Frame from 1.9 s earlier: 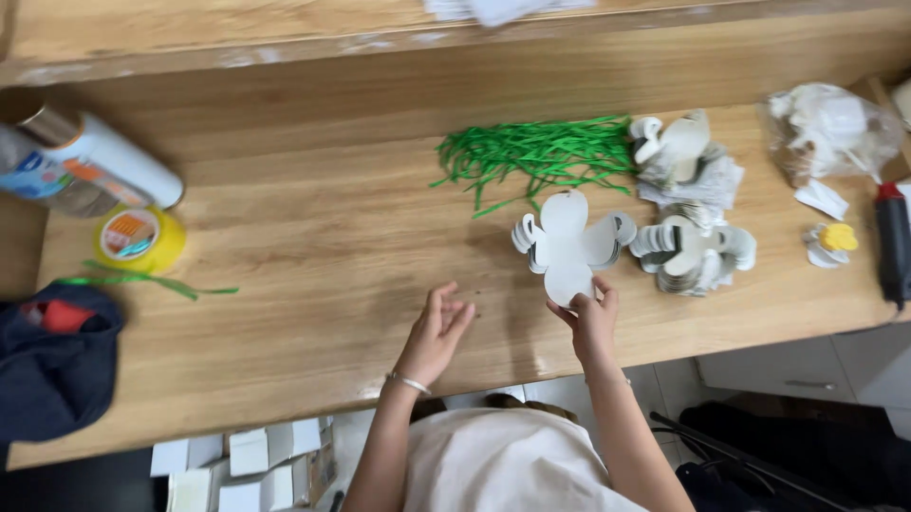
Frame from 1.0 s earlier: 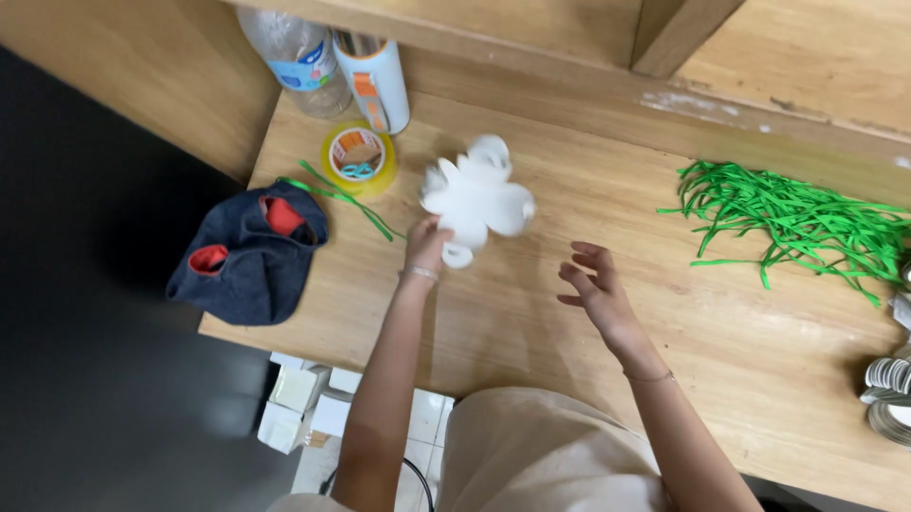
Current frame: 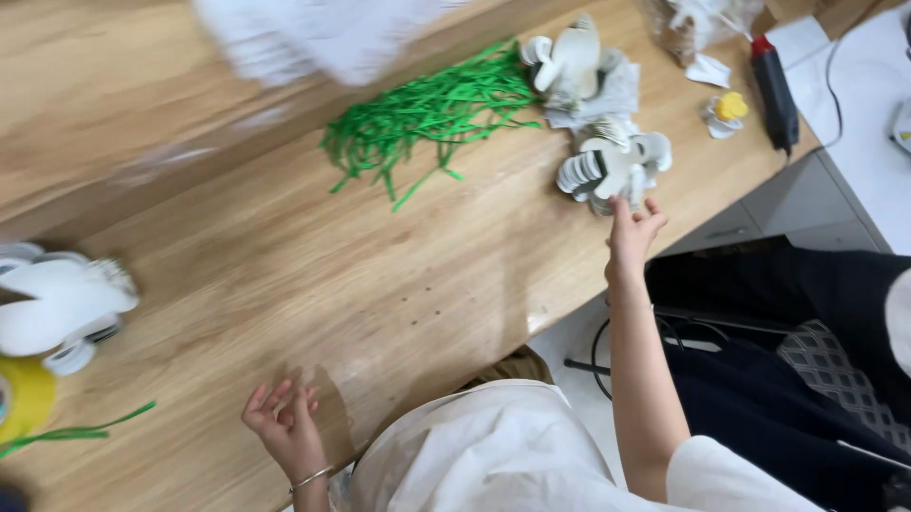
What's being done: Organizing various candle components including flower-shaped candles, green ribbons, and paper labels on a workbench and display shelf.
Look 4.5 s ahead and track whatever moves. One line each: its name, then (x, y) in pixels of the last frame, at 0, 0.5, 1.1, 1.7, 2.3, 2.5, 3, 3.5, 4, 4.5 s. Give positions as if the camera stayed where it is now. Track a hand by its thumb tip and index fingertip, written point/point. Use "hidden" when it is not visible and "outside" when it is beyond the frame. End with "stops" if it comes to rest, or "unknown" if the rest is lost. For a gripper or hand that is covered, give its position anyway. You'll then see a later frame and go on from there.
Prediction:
thick stack of white petal-shaped paper cutouts: (613, 165) (610, 171) (609, 175) (449, 261) (205, 364) (168, 378) (142, 377) (132, 386) stops
loose green ribbon strands: (74, 432) (74, 432) (74, 432) (74, 432) (74, 432) (74, 432) (74, 432) (53, 428) (71, 417) (72, 421)
left hand: (300, 389)/(262, 386) (491, 283)/(476, 264) (527, 261)/(513, 245) (455, 288)/(412, 273) (198, 375)/(193, 371) (161, 389)/(152, 388) (143, 392)/(107, 416) (46, 422)/(38, 451) (77, 427)/(72, 432) (98, 433)/(101, 436)
right hand: (613, 197)/(645, 199) (632, 172)/(646, 187) (625, 207)/(615, 192) (480, 309)/(467, 278) (363, 352)/(354, 343) (384, 326)/(377, 325) (387, 341)/(381, 334) (392, 345)/(385, 338) (398, 348)/(390, 339) (405, 345)/(400, 330)

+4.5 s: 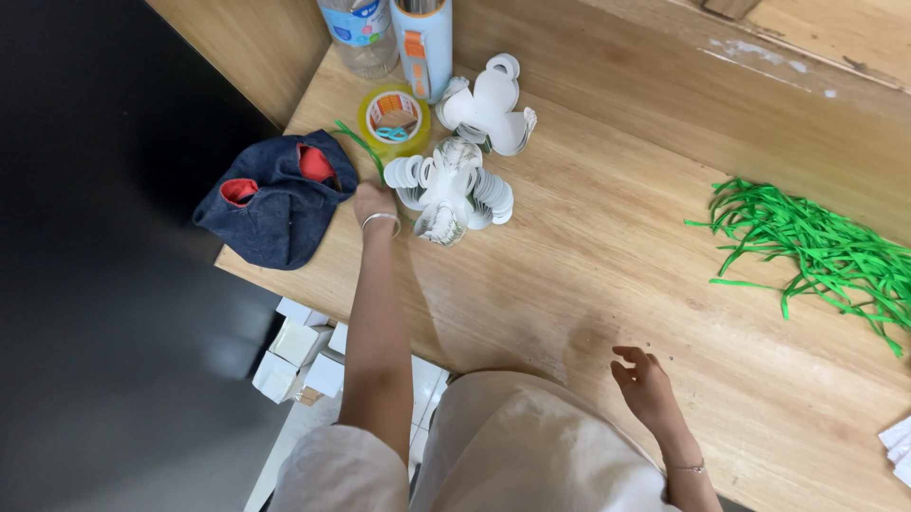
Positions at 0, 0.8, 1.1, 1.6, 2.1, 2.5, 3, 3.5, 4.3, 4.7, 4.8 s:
loose green ribbon strands: (374, 164) (642, 370) (705, 426) (764, 447) (755, 468) (766, 457) (794, 388) hidden hidden hidden hidden
bundle of green ribbons: (811, 245) (811, 245) (811, 245) (811, 245) (787, 239) (811, 275) (822, 424) (735, 395) (654, 334) (670, 374) (671, 376)
left hand: (385, 187)/(383, 190) (644, 393)/(641, 387) (697, 414)/(693, 408) (807, 312)/(853, 247) (813, 261)/(807, 222) (809, 297)/(803, 282) (833, 430)/(854, 407) (762, 429)/(746, 433) (652, 331)/(656, 324) (657, 372)/(656, 365) (657, 374)/(657, 367)
right hand: (615, 363)/(616, 349) (676, 374)/(658, 376) (784, 428)/(789, 432) (892, 489)/(880, 478) outside/(861, 505) (876, 481)/(867, 469) (881, 394)/(860, 374) (842, 422)/outside (747, 407)/(781, 353) (674, 393)/(681, 357) (676, 394)/(676, 369)

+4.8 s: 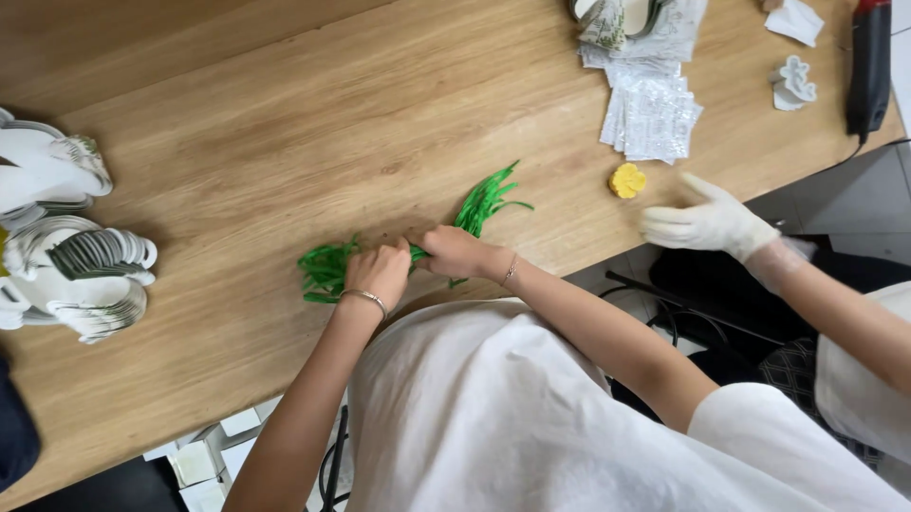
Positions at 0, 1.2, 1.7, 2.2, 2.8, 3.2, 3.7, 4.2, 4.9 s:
bundle of green ribbons: (413, 249) (419, 226) (415, 226) (416, 230) (397, 264) (297, 351) (237, 263) (215, 211) (215, 208)
left hand: (396, 261)/(396, 253) (433, 251)/(418, 233) (365, 248)/(362, 246) (453, 248)/(447, 190) (389, 292)/(383, 314) (354, 324)/(357, 342) (229, 291)/(256, 294) (227, 243)/(246, 258) (204, 245)/(229, 250)
right hand: (419, 263)/(406, 243) (463, 240)/(464, 214) (457, 235)/(467, 219) (466, 239)/(461, 226) (459, 213)/(453, 211) (319, 395)/(226, 343) (271, 252)/(288, 255) (232, 198)/(240, 204) (229, 196)/(238, 198)

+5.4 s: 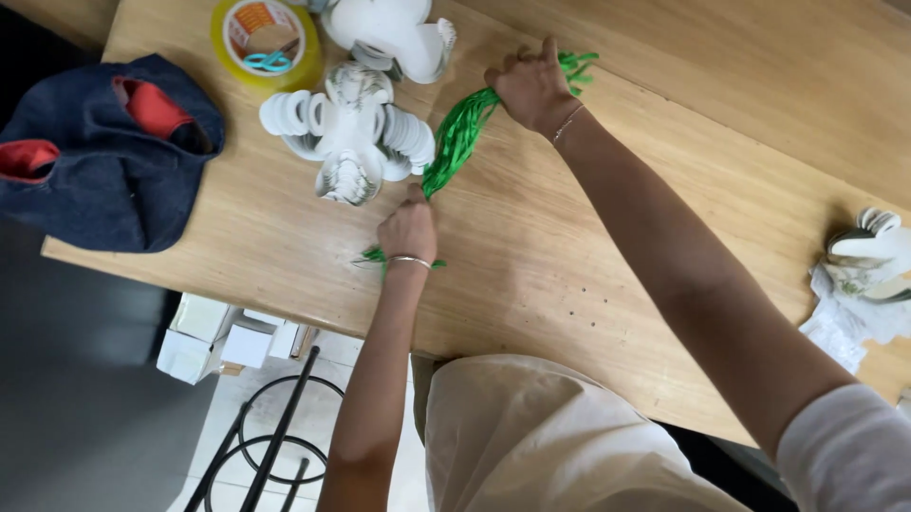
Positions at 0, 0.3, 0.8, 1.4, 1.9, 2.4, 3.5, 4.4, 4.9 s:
yellow flower-shaped candle: (774, 390) (774, 390) (774, 390) (774, 390) (755, 383) (781, 409) outside outside outside
left hand: (420, 205)/(414, 199) (422, 206)/(418, 208) (420, 212)/(410, 212) (461, 293)/(431, 243) (595, 372)/(601, 327) (643, 410)/(649, 376) outside outside outside
right hand: (503, 105)/(497, 95) (505, 113)/(482, 60) (468, 128)/(462, 100) (680, 303)/(682, 293) (727, 378)/(782, 399) (765, 407)/(797, 407) outside outside outside

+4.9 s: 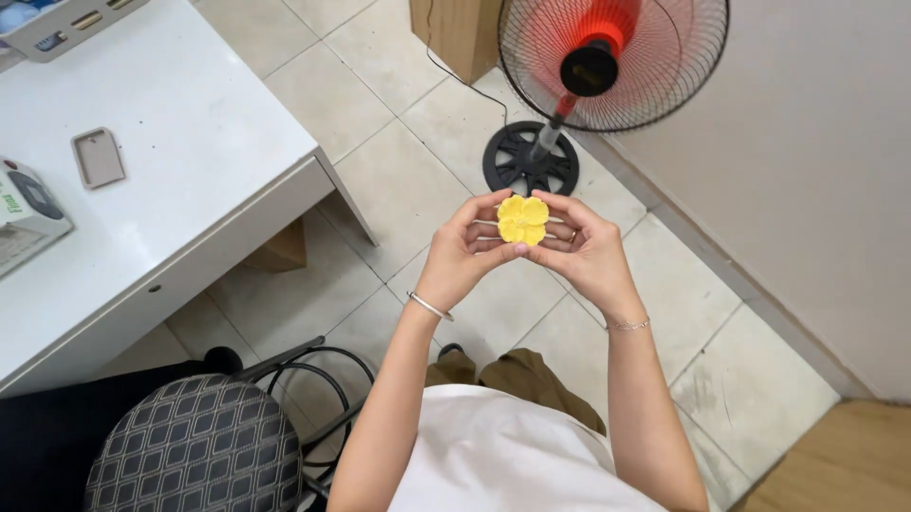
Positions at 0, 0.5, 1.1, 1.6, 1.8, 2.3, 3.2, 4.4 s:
yellow flower-shaped candle: (522, 220) outside outside outside outside outside outside outside
left hand: (524, 249)/(511, 194) (437, 4)/outside outside outside outside outside outside outside
right hand: (523, 247)/(533, 194) (456, 1)/outside outside outside outside outside outside outside

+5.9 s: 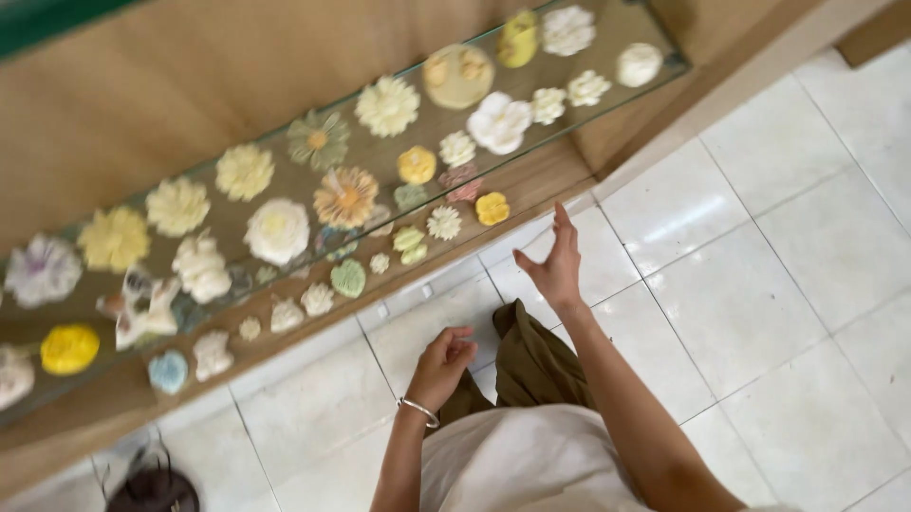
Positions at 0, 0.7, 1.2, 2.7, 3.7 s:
left hand: (473, 344)/(472, 331) (647, 320)/(644, 304) (834, 267)/(823, 251) outside outside
right hand: (515, 253)/(559, 204) (693, 310)/(749, 297) (893, 315)/outside outside outside

